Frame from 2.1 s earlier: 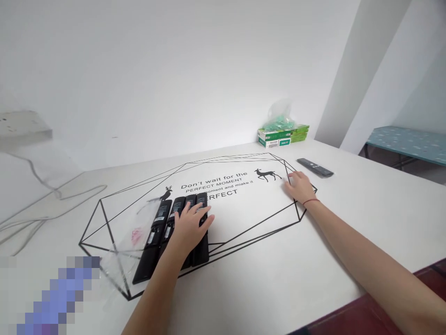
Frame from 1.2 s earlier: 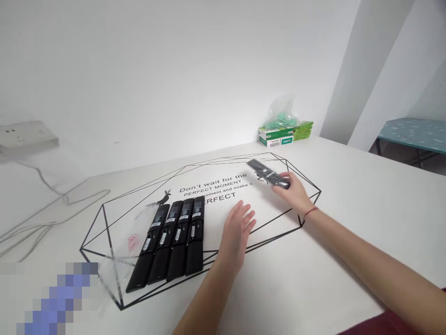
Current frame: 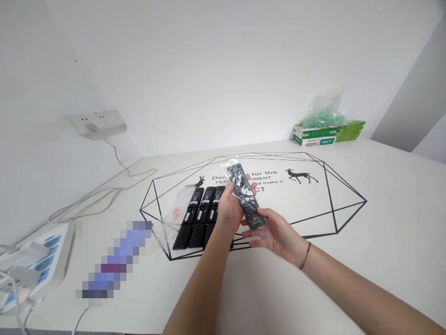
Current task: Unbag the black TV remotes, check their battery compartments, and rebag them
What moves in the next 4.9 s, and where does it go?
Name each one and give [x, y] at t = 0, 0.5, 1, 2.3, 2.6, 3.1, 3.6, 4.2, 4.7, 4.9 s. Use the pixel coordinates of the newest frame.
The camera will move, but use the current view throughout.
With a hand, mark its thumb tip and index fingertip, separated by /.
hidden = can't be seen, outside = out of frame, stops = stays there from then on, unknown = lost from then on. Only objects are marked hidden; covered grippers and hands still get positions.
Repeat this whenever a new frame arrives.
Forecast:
black TV remote: [246, 195] [239, 221] [247, 217] [262, 196] [259, 199] [251, 204] stops
clear plastic sleeve: [245, 194] [195, 178] [167, 212] hidden hidden hidden hidden hidden hidden hidden
left hand: [233, 181]/[242, 174] [181, 169]/[181, 157] [180, 186]/[174, 183] [259, 196]/[263, 197] [255, 196]/[260, 204] [239, 192]/[262, 194] stops
right hand: [255, 209]/[246, 216] [244, 224]/[245, 235] [248, 220]/[248, 231] [267, 198]/[257, 207] [263, 199]/[253, 216] [251, 211]/[250, 212] [249, 214]/[249, 225] [248, 218]/[247, 221] [249, 218]/[244, 218] [250, 213]/[246, 222]

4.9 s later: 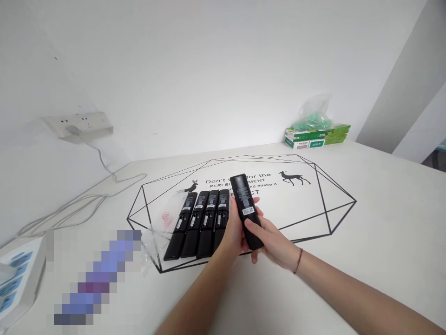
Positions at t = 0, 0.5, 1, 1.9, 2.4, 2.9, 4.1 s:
black TV remote: [247, 211] [247, 212] [233, 203] [237, 202] [245, 209] stops
black battery cover: [253, 233] [253, 233] [242, 223] [250, 219] [256, 215] [255, 216] [269, 212]
left hand: [232, 197]/[257, 200] [233, 196]/[257, 201] [217, 192]/[241, 191] [220, 193]/[230, 189] [246, 212]/[246, 205] [251, 216]/[250, 209] [258, 225]/[261, 228]
right hand: [245, 218]/[241, 227] [245, 219]/[237, 214] [243, 220]/[239, 223] [245, 229]/[245, 218] [251, 220]/[255, 224] [251, 216]/[255, 227] [267, 219]/[263, 204]

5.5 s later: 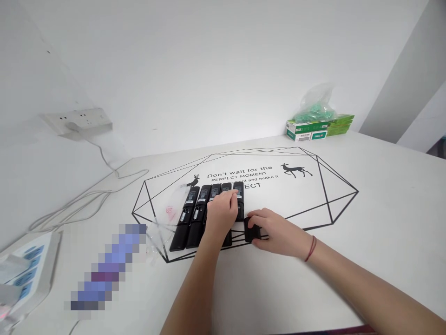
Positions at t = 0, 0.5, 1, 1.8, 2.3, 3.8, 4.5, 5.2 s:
black TV remote: [239, 201] [238, 201] [237, 194] [238, 199] [238, 199] [242, 203] [248, 201] [247, 187]
black battery cover: [252, 231] [243, 238] [241, 241] hidden hidden [248, 237] [257, 233] [265, 217]
left hand: [233, 195]/[238, 193] [243, 209]/[244, 206] [248, 199]/[254, 198] [268, 209]/[279, 212] [263, 207]/[271, 213] [244, 207]/[241, 202] [246, 210]/[244, 195] [252, 199]/[252, 195]
right hand: [257, 240]/[248, 232] [247, 253]/[241, 241] [248, 236]/[241, 239] [260, 231]/[250, 232] [257, 227]/[251, 232] [256, 248]/[248, 229] [267, 241]/[262, 235] [269, 224]/[263, 220]

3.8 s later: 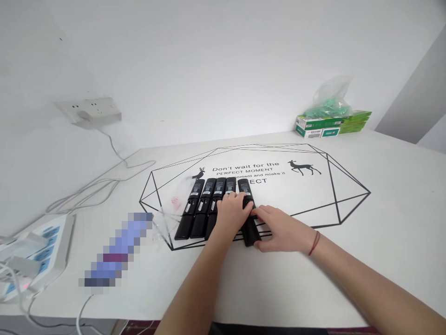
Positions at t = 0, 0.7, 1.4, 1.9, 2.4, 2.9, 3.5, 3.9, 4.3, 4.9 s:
black TV remote: [247, 197] [253, 196] [253, 182] [245, 186] [249, 185] [243, 188] [245, 189] [250, 188] [264, 196] [265, 199]
black battery cover: [251, 232] [261, 228] [270, 213] [262, 202] [264, 199] [253, 205] [254, 206] [259, 205] hidden hidden
left hand: [248, 202]/[245, 196] [250, 205]/[248, 190] [257, 194]/[257, 190] [238, 183]/[259, 184] [243, 183]/[266, 184] [234, 183]/[256, 186] [239, 185]/[261, 191] [248, 186]/[253, 182] [260, 194]/[255, 184] [173, 202]/[166, 203]
right hand: [258, 243]/[252, 224] [270, 236]/[266, 230] [273, 220]/[267, 216] [264, 209]/[260, 197] [263, 206]/[260, 195] [256, 217]/[249, 196] [256, 218]/[251, 199] [257, 216]/[253, 198] [255, 204]/[252, 196] [258, 204]/[259, 203]

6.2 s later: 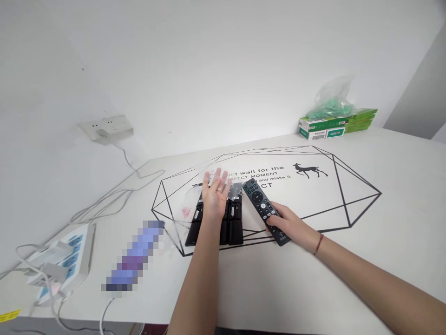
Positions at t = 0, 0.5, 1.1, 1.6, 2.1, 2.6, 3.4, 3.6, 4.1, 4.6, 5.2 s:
black TV remote: [266, 211] [262, 217] [265, 211] [260, 216] [265, 204] [250, 192] [257, 175] [258, 175] [253, 186] [237, 182] [254, 188]
clear plastic sleeve: [220, 185] [220, 186] [220, 187] [222, 184] [251, 186] [250, 192] [259, 180] [260, 179] [259, 190] [247, 184] [256, 188]
left hand: [219, 178]/[207, 171] [219, 180]/[205, 173] [218, 179]/[203, 175] [224, 180]/[206, 175] [253, 185]/[247, 175] [243, 182]/[242, 177] [273, 194]/[268, 185] [275, 195]/[271, 187] [256, 184]/[261, 186] [246, 182]/[242, 178] [258, 186]/[261, 183]
right hand: [268, 221]/[267, 219] [267, 227]/[268, 227] [269, 221]/[268, 220] [267, 226]/[270, 226] [262, 217]/[265, 195] [264, 219]/[263, 192] [269, 204]/[273, 190] [272, 202]/[274, 185] [274, 203]/[264, 191] [290, 183]/[287, 178] [281, 188]/[276, 185]

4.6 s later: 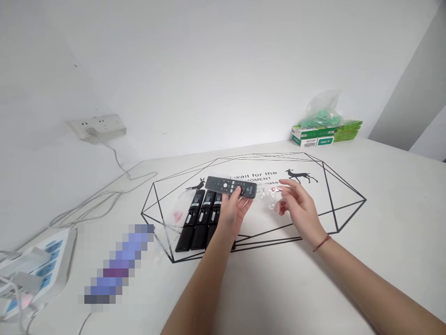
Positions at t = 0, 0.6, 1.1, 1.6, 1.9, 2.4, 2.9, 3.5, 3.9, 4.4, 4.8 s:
black TV remote: [231, 187] [247, 193] [242, 210] [245, 206] [249, 203] [266, 194] [270, 187] [271, 181] [254, 195] [255, 192] [343, 172]
clear plastic sleeve: [241, 189] [250, 193] [246, 215] [245, 208] [249, 205] [266, 194] [268, 187] [269, 182] [253, 195] [255, 192] [343, 172]
black battery cover: hidden hidden hidden [251, 224] [254, 222] [267, 213] [271, 208] [278, 197] hidden hidden hidden
left hand: [240, 187]/[236, 183] [251, 191]/[254, 189] [235, 190]/[240, 198] [245, 193]/[251, 196] [250, 190]/[247, 189] [270, 202]/[260, 182] [267, 200]/[261, 179] [264, 198]/[264, 197] [265, 196]/[266, 193] [255, 194]/[257, 193] [261, 198]/[259, 194]
right hand: [282, 189]/[280, 184] [274, 193]/[269, 190] [262, 228]/[249, 224] [257, 226]/[262, 229] [254, 225]/[272, 225] [261, 210]/[264, 201] [268, 199]/[265, 195] [273, 199]/[270, 186] [268, 207]/[259, 189] [271, 205]/[257, 194] [349, 177]/[343, 169]

